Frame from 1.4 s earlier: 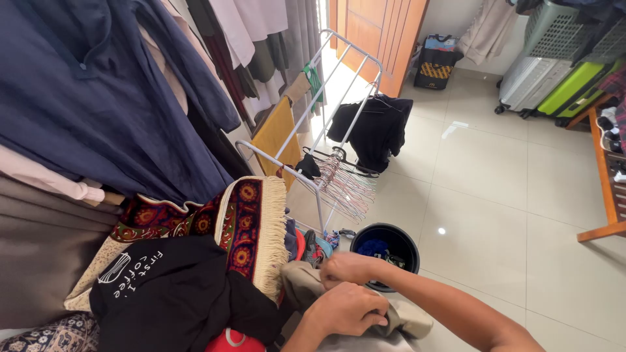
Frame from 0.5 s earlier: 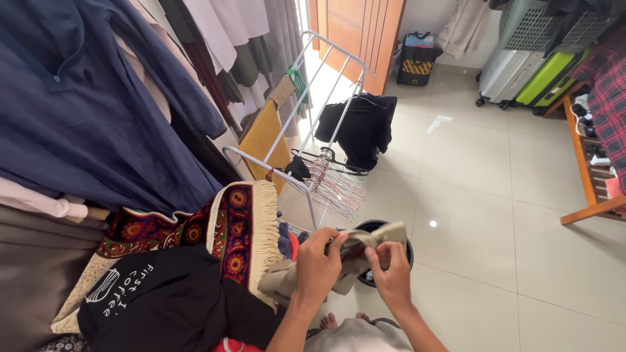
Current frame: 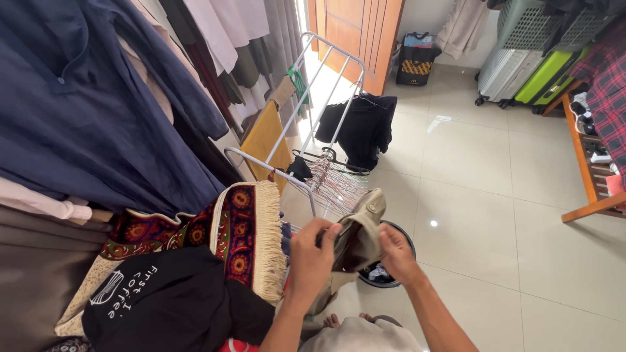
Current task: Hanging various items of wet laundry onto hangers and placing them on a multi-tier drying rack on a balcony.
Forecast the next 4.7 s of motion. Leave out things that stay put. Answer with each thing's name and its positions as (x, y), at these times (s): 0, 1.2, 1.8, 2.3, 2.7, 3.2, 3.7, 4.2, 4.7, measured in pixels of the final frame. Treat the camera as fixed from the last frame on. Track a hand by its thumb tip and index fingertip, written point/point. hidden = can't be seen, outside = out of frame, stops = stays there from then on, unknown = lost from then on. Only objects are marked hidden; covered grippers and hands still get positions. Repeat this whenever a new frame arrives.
olive button-up shirt: (354, 246) (344, 257) (376, 218) (465, 167) (483, 140) (391, 132) (348, 139) (359, 142) (359, 142)
black plastic hanger: (342, 235) hidden (417, 175) (504, 110) (490, 94) (391, 109) (351, 113) hidden hidden
left hand: (337, 224)/(333, 229) (347, 223)/(347, 219) (307, 237)/(304, 223) (365, 180)/(366, 177) (388, 158)/(389, 156) (380, 151)/(381, 149) (366, 160)/(367, 160) (366, 204)/(366, 202) (380, 257)/(380, 255)
right hand: (383, 233)/(374, 237) (346, 237)/(348, 230) (414, 175)/(420, 171) (495, 102)/(502, 104) (495, 88)/(499, 87) (401, 103)/(400, 105) (355, 111)/(355, 110) (393, 178)/(393, 177) (393, 278)/(385, 266)

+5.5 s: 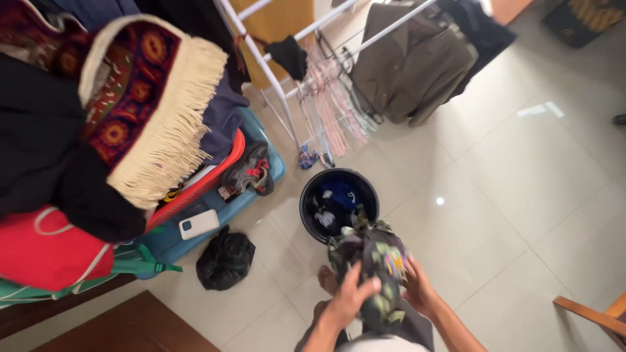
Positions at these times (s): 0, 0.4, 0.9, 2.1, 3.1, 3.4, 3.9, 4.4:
camouflage shirt: (374, 269) (360, 267) (360, 327) (341, 259) (343, 154) (338, 171) (332, 220) (327, 229)
black plastic hanger: (354, 86) (354, 86) (354, 86) (354, 86) (434, 104) (466, 211) (407, 283) (394, 287)
left hand: (372, 279)/(369, 254) (393, 350)/(362, 300) outside/(360, 348) (330, 278)/(320, 266) (342, 175)/(326, 165) (318, 160)/(306, 151) (344, 209)/(341, 166) (356, 243)/(375, 233)
right hand: (408, 254)/(393, 268) (373, 263)/(376, 237) (392, 323)/(424, 283) (369, 171)/(366, 184) (422, 110)/(423, 102) (465, 213)/(447, 197) (393, 275)/(385, 252) (375, 279)/(375, 269)

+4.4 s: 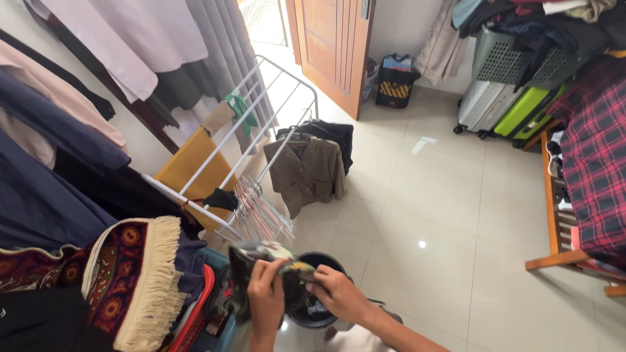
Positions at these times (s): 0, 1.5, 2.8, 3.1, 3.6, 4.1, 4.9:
camouflage shirt: (269, 277) (272, 276) (311, 265) (318, 254) (306, 265) (309, 250) (303, 252)
black plastic hanger: (313, 284) (282, 274) (282, 252) (277, 253) (273, 265) (279, 265) (279, 268)
left hand: (282, 271)/(287, 259) (238, 279)/(245, 261) (280, 266)/(276, 268) (283, 261)/(283, 261) (297, 275)/(290, 276) (301, 266)/(302, 265) (304, 274)/(300, 275)
right hand: (308, 290)/(308, 286) (327, 251)/(327, 251) (343, 216)/(340, 224) (299, 273)/(301, 251) (312, 266)/(312, 261) stops

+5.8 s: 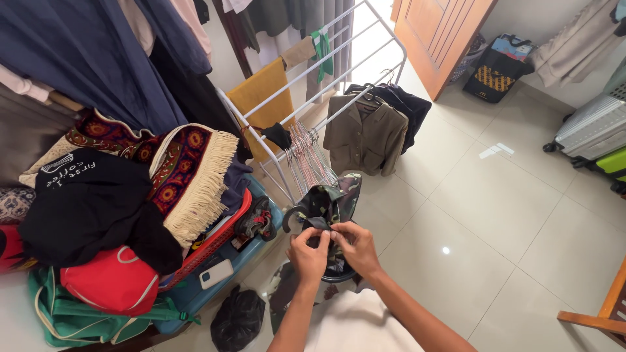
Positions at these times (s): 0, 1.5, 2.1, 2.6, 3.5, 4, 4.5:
camouflage shirt: (328, 215) (335, 231) (335, 227) (412, 197) (357, 128) stops
black plastic hanger: (303, 219) hidden (358, 210) (407, 130) (357, 98) stops
left hand: (328, 233)/(323, 235) (304, 248)/(304, 246) (296, 241)/(285, 225) (335, 181)/(331, 169) (329, 159)/(327, 153) (313, 224)/(312, 219) (320, 259)/(320, 256)
right hand: (333, 234)/(333, 229) (360, 225)/(363, 220) (354, 224)/(354, 216) (416, 150)/(422, 147) (370, 127)/(370, 116) (342, 252)/(340, 247) (343, 263)/(341, 257)

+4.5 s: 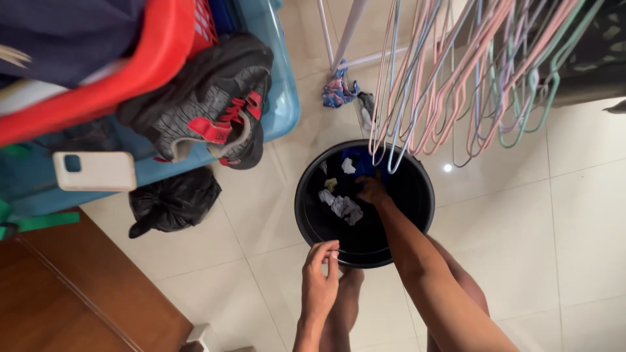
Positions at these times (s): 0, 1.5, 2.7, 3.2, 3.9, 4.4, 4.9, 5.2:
blue shorts: (364, 166) outside hidden hidden hidden outside hidden hidden
mint green wire hanger: (548, 83) (548, 83) outside hidden hidden outside outside hidden
left hand: (333, 250)/(336, 240) outside unknown
right hand: (356, 193)/(358, 182) (522, 206)/(512, 201) outside unknown

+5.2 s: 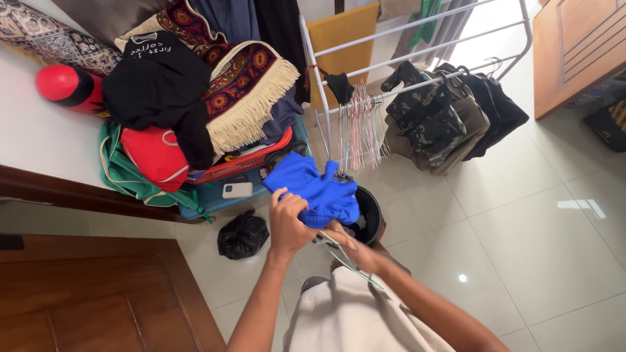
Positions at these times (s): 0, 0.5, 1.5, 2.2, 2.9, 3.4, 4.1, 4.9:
blue shorts: (313, 191) (297, 211) (429, 164) (407, 125) stops
mint green wire hanger: (344, 256) (307, 198) (445, 144) hidden hidden hidden (391, 111) (391, 111)
black sock: hidden hidden hidden hidden (341, 227) (346, 206) (341, 196) (257, 210)
black sock: hidden hidden hidden hidden hidden (350, 210) (358, 223) (520, 210)
left hand: (328, 212)/(307, 214) (256, 187)/(248, 199) (387, 150)/(381, 139) (338, 171)/(334, 164) (326, 228)/(327, 227) (329, 215)/(330, 218) (344, 206)/(336, 193) (241, 192)/(259, 189)
right hand: (333, 259)/(322, 221) (376, 225)/(378, 212) (459, 165)/(455, 158) (401, 171)/(406, 164) (335, 228)/(344, 223) (354, 220)/(353, 216) (357, 227)/(362, 216) (524, 190)/(511, 202)

